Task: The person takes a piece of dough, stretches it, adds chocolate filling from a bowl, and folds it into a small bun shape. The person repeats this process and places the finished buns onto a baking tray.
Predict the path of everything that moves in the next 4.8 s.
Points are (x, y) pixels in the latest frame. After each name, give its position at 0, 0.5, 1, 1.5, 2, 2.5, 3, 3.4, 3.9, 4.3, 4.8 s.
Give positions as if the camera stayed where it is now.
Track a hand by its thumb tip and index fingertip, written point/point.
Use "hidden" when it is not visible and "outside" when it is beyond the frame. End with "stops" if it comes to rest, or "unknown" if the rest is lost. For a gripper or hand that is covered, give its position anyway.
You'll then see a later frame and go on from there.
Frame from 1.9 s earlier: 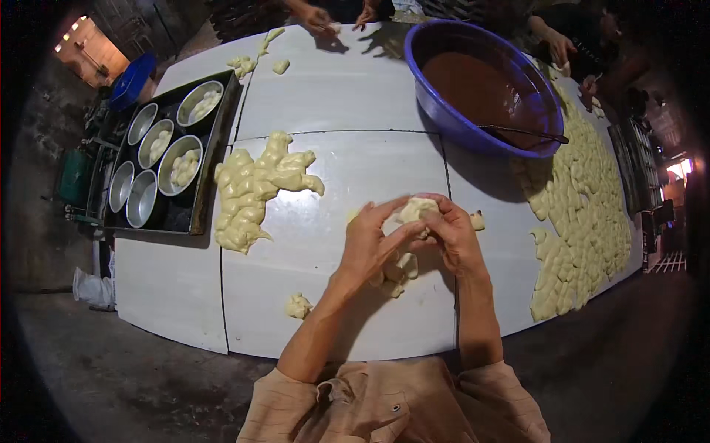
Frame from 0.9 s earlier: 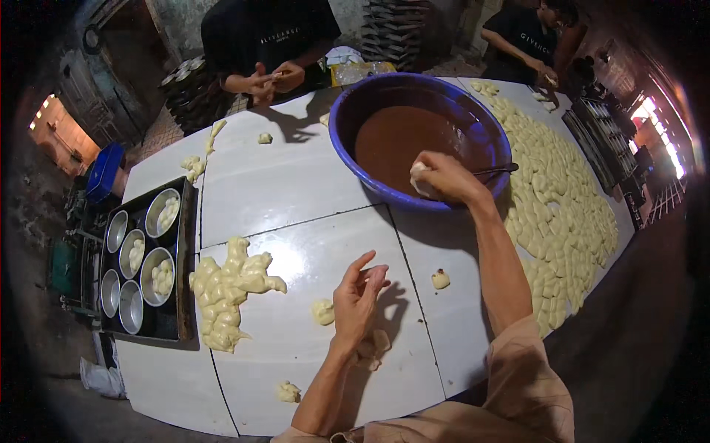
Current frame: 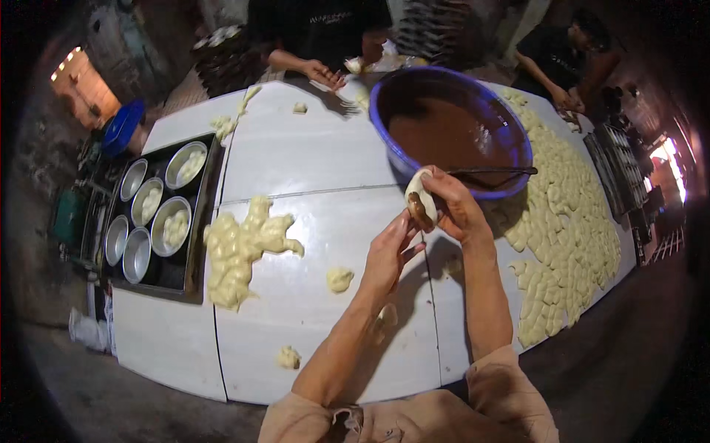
filled dough bun: (420, 202) (381, 261) (381, 282) (382, 307) (409, 326) (392, 329) (391, 330) (395, 327) hidden hidden hidden
cluster of dough buns: (384, 322) (384, 322) (384, 322) (384, 322) (384, 322) (373, 320) (375, 321) (381, 319) (340, 321) (138, 259) (149, 258)
left hand: (402, 219)/(412, 210) (380, 266)/(374, 254) (377, 270)/(378, 262) (390, 302)/(393, 293) (358, 323)/(346, 300) (364, 333)/(351, 291) (357, 340)/(353, 286) (372, 337)/(365, 296) (344, 337)/(339, 294) (146, 276)/(133, 235) (150, 263)/(145, 247)
right hand: (422, 174)/(419, 175) (382, 273)/(384, 252) (384, 294)/(377, 279) (389, 294)/(399, 291) (414, 328)/(418, 313) (397, 325)/(409, 303) (399, 324)/(409, 296) (395, 328)/(408, 298) (359, 329)/(356, 300) (145, 255)/(150, 239) (156, 250)/(160, 249)

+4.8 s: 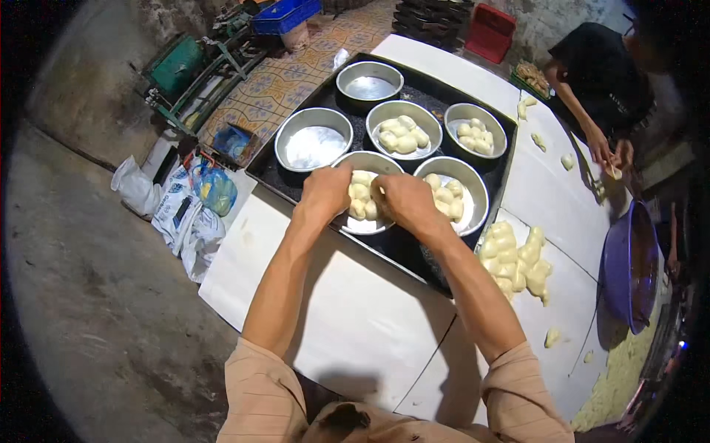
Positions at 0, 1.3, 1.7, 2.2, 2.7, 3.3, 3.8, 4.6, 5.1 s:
cluster of dough buns: (363, 195) (387, 207) stops
rough dough scrap: hidden (525, 391) (525, 384) (525, 384) (525, 384) hidden hidden (512, 369) (507, 371)
dough piece for a bun: (551, 338) (551, 338) (549, 332) (545, 362) (548, 368) (536, 376) (533, 378) (559, 377) (565, 369)
left hand: (343, 194)/(344, 169) (502, 383)/(497, 368) (499, 383)/(499, 353) (538, 365)/(542, 343) (542, 380)/(543, 345) (533, 372)/(526, 363) (529, 367)/(521, 360) (499, 367)/(506, 352) (503, 366)/(517, 341)
right hand: (380, 191)/(382, 192) (514, 377)/(508, 368) (550, 332)/(559, 322) (552, 358)/(548, 345) (551, 362)/(550, 353) (537, 378)/(533, 370) (539, 374)/(531, 370) (569, 368)/(550, 363) (561, 368)/(562, 359)

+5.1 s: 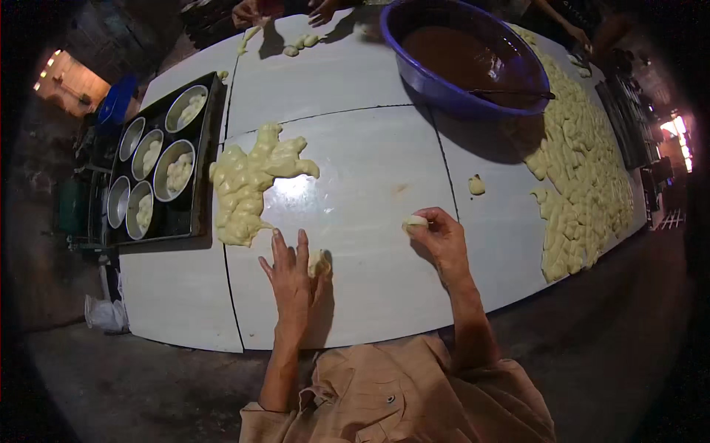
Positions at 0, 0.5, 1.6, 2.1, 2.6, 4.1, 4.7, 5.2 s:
dough piece for a bun: (416, 224) (443, 205) (458, 114) (405, 196) (387, 219) (385, 244) stops
strip of dough portions: hidden hidden hidden hidden hidden (564, 230) (564, 230) (565, 250)
left hand: (326, 263)/(306, 231) (469, 217)/(435, 162) (437, 149)/(443, 146) (391, 195)/(393, 191) (384, 198)/(383, 194) (370, 258)/(373, 219) (550, 267)/(535, 237) (573, 241)/(582, 228)
right hand: (409, 225)/(413, 214) (454, 193)/(451, 187) (462, 87)/(457, 91) (401, 209)/(407, 182) (391, 224)/(386, 209) (474, 272)/(476, 266) (551, 269)/(553, 273) (563, 260)/(571, 262)

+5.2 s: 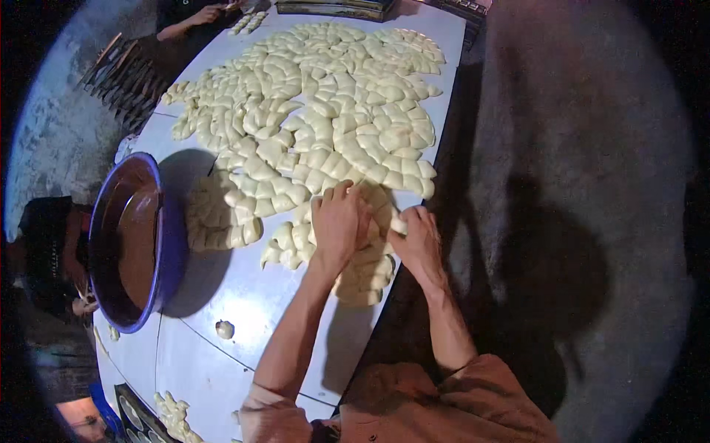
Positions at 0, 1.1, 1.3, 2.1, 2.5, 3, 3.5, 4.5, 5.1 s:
strip of dough portions: (380, 216) (383, 221) (296, 277) (213, 373) (216, 372) (219, 377) (219, 376) (198, 390) (198, 390)
dough piece for a bun: hidden hidden hidden hidden hidden hidden (240, 373) (261, 374) (271, 373)
left hand: (368, 208)/(361, 183) (330, 193)/(322, 181) (233, 247)/(221, 228) (202, 408)/(196, 404) (205, 373)/(193, 362) (216, 378)/(208, 364) (211, 373)/(209, 366) (239, 386)/(223, 373) (253, 379)/(248, 368)
right hand: (389, 228)/(402, 214) (398, 227)/(399, 183) (310, 286)/(293, 222) (214, 351)/(210, 333) (214, 370)/(215, 345) (213, 373)/(210, 355) (237, 374)/(244, 367) (270, 362)/(284, 350) (272, 361)/(268, 356)

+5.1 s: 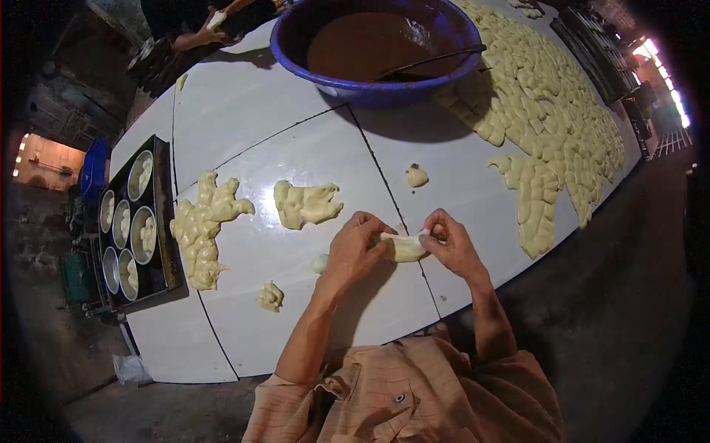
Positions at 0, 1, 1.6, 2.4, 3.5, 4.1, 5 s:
dough piece for a bun: (408, 247) (419, 246) (433, 240) (449, 241) (417, 187) (377, 79) (327, 177)
left hand: (384, 239)/(386, 226) (380, 228)/(378, 220) (425, 251)/(426, 204) (421, 248)/(426, 238) (456, 208)/(404, 144) (351, 208)/(351, 198) (317, 184)/(323, 177)
right hand: (422, 238)/(420, 231) (426, 252)/(423, 237) (426, 244)/(427, 232) (439, 247)/(440, 241) (432, 163)/(426, 153) (378, 87)/(377, 86) (339, 189)/(331, 156)

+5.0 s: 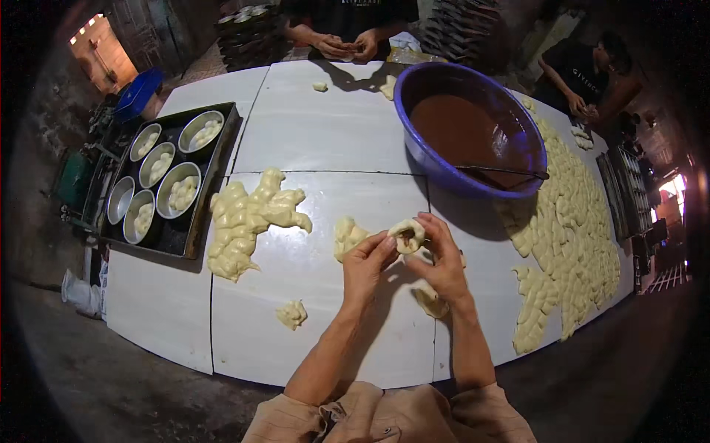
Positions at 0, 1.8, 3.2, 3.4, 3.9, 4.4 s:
dough piece for a bun: (406, 236) (362, 298) (355, 310) stops
dough piece for a bun: (430, 300) (430, 300) (473, 310) (467, 305) (476, 273) (458, 172)
left hand: (390, 236)/(391, 231) (366, 313)/(360, 276) (462, 325)/(458, 291) (448, 307)/(449, 294) (481, 284)/(465, 237) (427, 262)/(422, 248)
right hand: (409, 250)/(413, 220) (366, 292)/(364, 281) (469, 306)/(468, 296) (457, 301)/(459, 293) (480, 266)/(478, 257) (454, 171)/(453, 170)

